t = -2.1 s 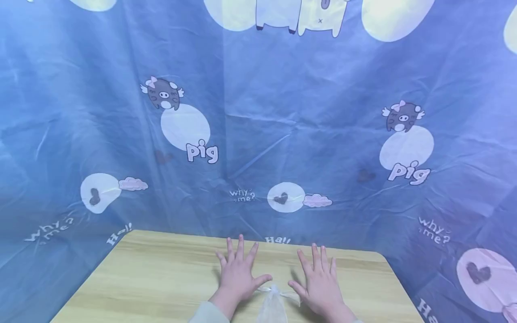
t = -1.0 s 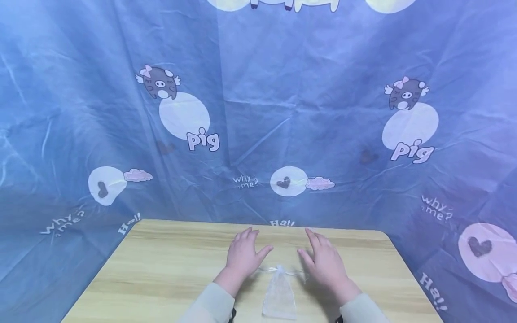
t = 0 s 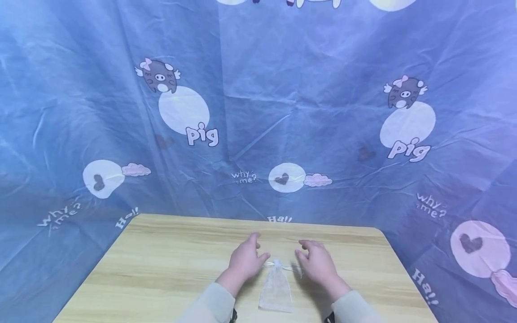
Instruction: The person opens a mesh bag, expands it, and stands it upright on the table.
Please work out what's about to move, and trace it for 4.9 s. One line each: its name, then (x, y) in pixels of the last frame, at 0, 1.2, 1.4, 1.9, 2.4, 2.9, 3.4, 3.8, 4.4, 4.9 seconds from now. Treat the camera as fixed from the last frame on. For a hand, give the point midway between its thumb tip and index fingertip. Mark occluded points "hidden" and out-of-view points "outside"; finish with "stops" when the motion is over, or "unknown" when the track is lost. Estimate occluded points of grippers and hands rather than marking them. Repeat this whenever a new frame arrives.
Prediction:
white mesh drawstring bag: (276, 288) (276, 288) (276, 288) (274, 284) (276, 285) (272, 284) (275, 280) (273, 279) (274, 274) (274, 271)
left hand: (269, 246) (273, 260) (275, 262) (276, 264) (277, 266) (276, 263) (281, 258) (281, 257) (279, 254) (279, 252)
right hand: (303, 249) (293, 261) (291, 263) (288, 268) (288, 270) (288, 268) (289, 263) (289, 262) (289, 260) (287, 256)

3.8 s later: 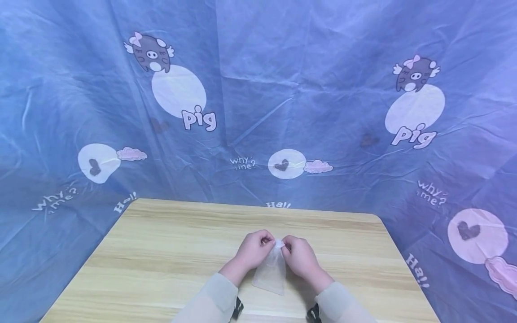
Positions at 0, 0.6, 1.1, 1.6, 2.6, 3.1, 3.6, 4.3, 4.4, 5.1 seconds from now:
white mesh drawstring bag: (272, 267) (273, 262) (273, 259) (277, 257) (279, 259) (279, 259) (279, 260) (281, 255) (279, 256) (278, 264)
right hand: (288, 250) (288, 248) (286, 244) (286, 242) (287, 241) (290, 241) (292, 243) stops

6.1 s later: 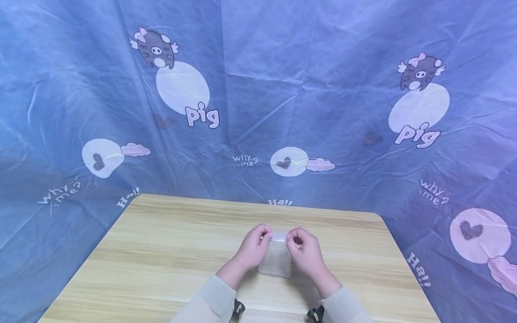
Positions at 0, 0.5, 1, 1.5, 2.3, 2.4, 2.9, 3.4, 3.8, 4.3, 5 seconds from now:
white mesh drawstring bag: (276, 256) (273, 254) (274, 252) (275, 251) (270, 251) (270, 251) (268, 255) (265, 259) (266, 264) (274, 272) (273, 281)
left hand: (277, 238) (272, 234) (269, 233) (269, 233) (273, 234) (273, 233) (268, 232) (265, 234) (269, 232) (281, 258) (276, 257)
right hand: (294, 242) (294, 244) (296, 243) (297, 242) (285, 253) (284, 256) (284, 259) (286, 261) (289, 262) stops

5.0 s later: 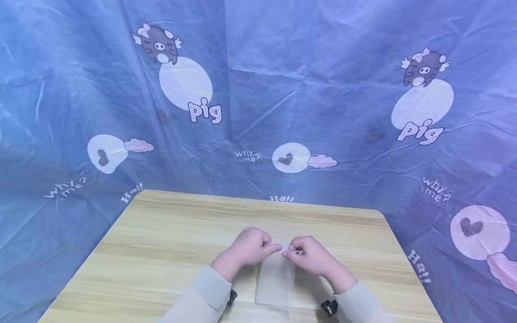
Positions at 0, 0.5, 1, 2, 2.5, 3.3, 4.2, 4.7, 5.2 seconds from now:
white mesh drawstring bag: (275, 276) (272, 266) (276, 253) (282, 239) (284, 242) (285, 244) (284, 247) (283, 247) (277, 245)
left hand: (278, 253) (282, 241) (280, 244) (270, 227) (293, 249) (288, 245) (287, 244) (289, 242) (280, 240)
right hand: (294, 260) (294, 252) (299, 236) (295, 246) (295, 240) (291, 246) (292, 246) (292, 243) (287, 242)

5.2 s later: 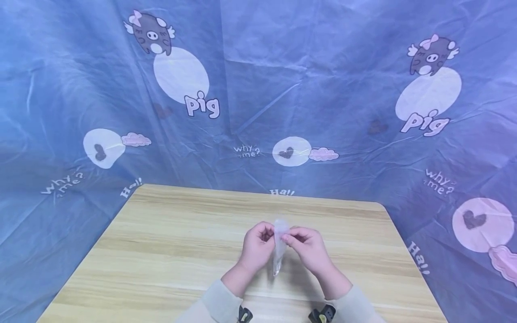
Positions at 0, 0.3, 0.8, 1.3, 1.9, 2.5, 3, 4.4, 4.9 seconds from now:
white mesh drawstring bag: (279, 242) (283, 241) (282, 246) (283, 246) (282, 246) (276, 246) (274, 243) (273, 239) (280, 219)

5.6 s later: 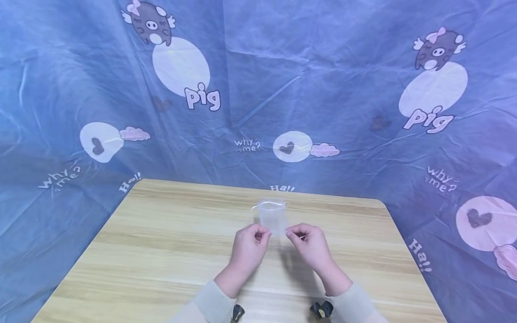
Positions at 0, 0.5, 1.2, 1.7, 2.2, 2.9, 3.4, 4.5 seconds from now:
white mesh drawstring bag: (273, 218) (271, 216) (276, 222) (273, 223) (277, 231) (277, 218) (278, 218) (273, 216)
left hand: (274, 236) (273, 234) (274, 231) (275, 235) (274, 238) (273, 236) (271, 230) (263, 229)

